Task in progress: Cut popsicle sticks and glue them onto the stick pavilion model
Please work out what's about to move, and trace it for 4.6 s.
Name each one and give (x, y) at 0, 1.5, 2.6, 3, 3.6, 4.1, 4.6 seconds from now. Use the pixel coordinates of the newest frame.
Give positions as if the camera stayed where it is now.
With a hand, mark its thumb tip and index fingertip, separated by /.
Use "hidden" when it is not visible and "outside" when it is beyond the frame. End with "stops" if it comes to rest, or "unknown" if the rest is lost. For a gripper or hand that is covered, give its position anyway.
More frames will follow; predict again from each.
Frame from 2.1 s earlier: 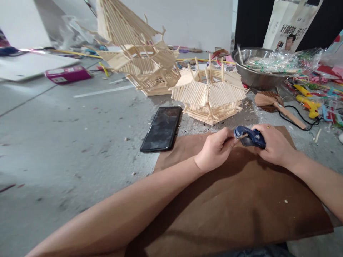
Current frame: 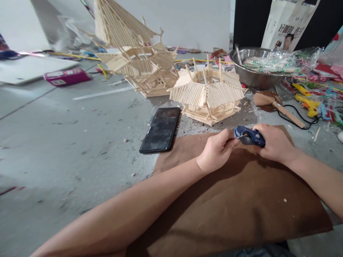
blue pipe cutter: (250, 136) (257, 126) stops
long wooden stick: (239, 138) (241, 133) (241, 145) (231, 126) (242, 130) (231, 121) (235, 118)
left hand: (237, 141)/(234, 145) (244, 136)/(242, 140) (238, 145)/(241, 147) (245, 142)/(247, 142) (249, 149)/(243, 160) (246, 140)/(244, 150) (248, 141)/(247, 150)
right hand: (254, 143)/(251, 133) (252, 132)/(245, 128) (246, 145)/(242, 147) (249, 135)/(251, 133) (240, 145)/(239, 143) (238, 149)/(242, 157) (240, 148)/(244, 155)

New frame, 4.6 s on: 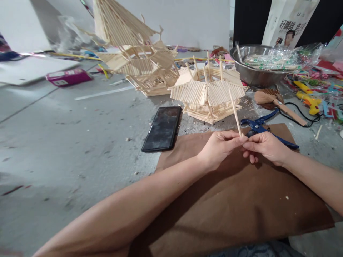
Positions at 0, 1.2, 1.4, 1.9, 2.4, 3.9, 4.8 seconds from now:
blue pipe cutter: (258, 126) (258, 126) (258, 126) (258, 126) (258, 126) (276, 104) (293, 100)
long wooden stick: (236, 116) (245, 123) (241, 122) (241, 122) (249, 123) (240, 105) (245, 108)
left hand: (249, 139)/(248, 148) (249, 147)/(248, 154) (247, 143)/(247, 150) (248, 144)/(247, 151) (249, 147)/(247, 158) (240, 131)/(238, 138) (245, 137)/(244, 141)
right hand: (241, 146)/(245, 153) (245, 139)/(242, 138) (242, 154)/(242, 133) (246, 148)/(244, 140) (242, 146)/(244, 146) (271, 122)/(278, 124) (274, 122)/(266, 111)

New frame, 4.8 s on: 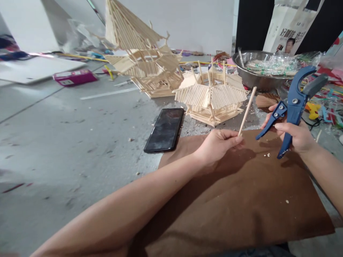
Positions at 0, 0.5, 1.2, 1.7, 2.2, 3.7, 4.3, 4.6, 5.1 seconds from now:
blue pipe cutter: (294, 105) (258, 130) (253, 136) (252, 138) (252, 138) (251, 133) stops
long wooden stick: (247, 112) (246, 106) (255, 115) (257, 117) (256, 116) (254, 109) (255, 111) (256, 112) (258, 115)
left hand: (247, 140)/(245, 144) (241, 135)/(239, 139) (242, 142)/(238, 147) (241, 144)/(238, 149) (242, 144)/(238, 150) (240, 137)/(236, 133) (233, 136)/(234, 144) (232, 138)/(233, 148) (235, 138)/(233, 149)
right hand: (275, 125)/(267, 115) (266, 139)/(257, 126) (262, 144)/(253, 132) (260, 146)/(253, 135) (260, 146)/(252, 136) (259, 145)/(258, 140) (257, 147)/(254, 135) stops

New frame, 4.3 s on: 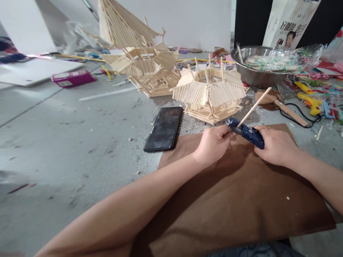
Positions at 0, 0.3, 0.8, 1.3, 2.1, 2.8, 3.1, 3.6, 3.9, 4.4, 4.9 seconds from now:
long wooden stick: (254, 108) (256, 109) (258, 111) stops
left hand: (232, 134)/(234, 142) (231, 135)/(232, 146) (235, 136)/(232, 147) (236, 136)/(232, 148) (237, 137)/(234, 147) (240, 135)/(234, 145) (241, 136)/(234, 146) stops

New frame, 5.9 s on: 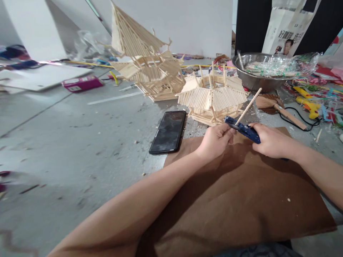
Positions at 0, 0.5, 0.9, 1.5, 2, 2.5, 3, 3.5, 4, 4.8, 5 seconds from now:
blue pipe cutter: (244, 130) (244, 131) (245, 133) (246, 133) (246, 133) (246, 133) (246, 133) (246, 133) (247, 132) (248, 147) (249, 140)
long wooden stick: (248, 107) (256, 121) (254, 114) (254, 112) (255, 113) (255, 113) (255, 113) (255, 112) (255, 113) (273, 135) (265, 122)
left hand: (234, 130)/(231, 142) (229, 134)/(234, 137) (238, 136)/(233, 145) (240, 134)/(233, 144) (241, 134)/(233, 143) (241, 134)/(233, 143) (240, 134)/(233, 144) (242, 135)/(234, 144) (242, 137)/(236, 144) (250, 163)/(240, 173) (249, 147)/(241, 157)
right hand: (254, 142)/(248, 132) (254, 143)/(246, 129) (255, 144)/(246, 128) (256, 142)/(250, 130) (255, 143)/(249, 129) (255, 143)/(249, 129) (255, 143)/(250, 133) (255, 143)/(252, 135) (256, 145)/(246, 128) (255, 155)/(238, 132) (252, 149)/(241, 128)

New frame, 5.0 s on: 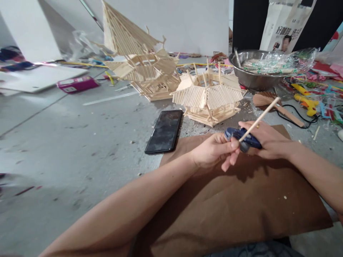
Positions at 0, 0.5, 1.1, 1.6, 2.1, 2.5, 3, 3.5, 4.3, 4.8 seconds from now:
blue pipe cutter: (244, 138) (241, 135) (251, 129) (248, 126) (248, 126) (248, 126) (250, 129) (252, 122) (265, 109) (326, 78)
long wooden stick: (259, 120) (256, 126) (244, 120) (243, 136) (241, 140) (244, 140) (249, 151) stops
short wooden stick piece: hidden hidden hidden hidden hidden hidden (233, 130) (231, 127) (242, 136) (233, 128)
left hand: (243, 146)/(236, 156) (230, 140)/(232, 143) (235, 135)/(228, 148) (237, 142)/(231, 151) (237, 142)/(229, 152) (235, 133)/(235, 140) (235, 134)/(236, 134) (233, 131)/(233, 134) (246, 141)/(243, 146) (239, 133)/(239, 137)
right hand: (249, 148)/(237, 127) (252, 146)/(238, 125) (248, 137)/(252, 119) (245, 137)/(242, 135) (242, 141)/(248, 142) (246, 141)/(246, 143) (253, 137)/(257, 129) (256, 128)/(261, 128) (260, 126)/(245, 126) (303, 100)/(294, 81)

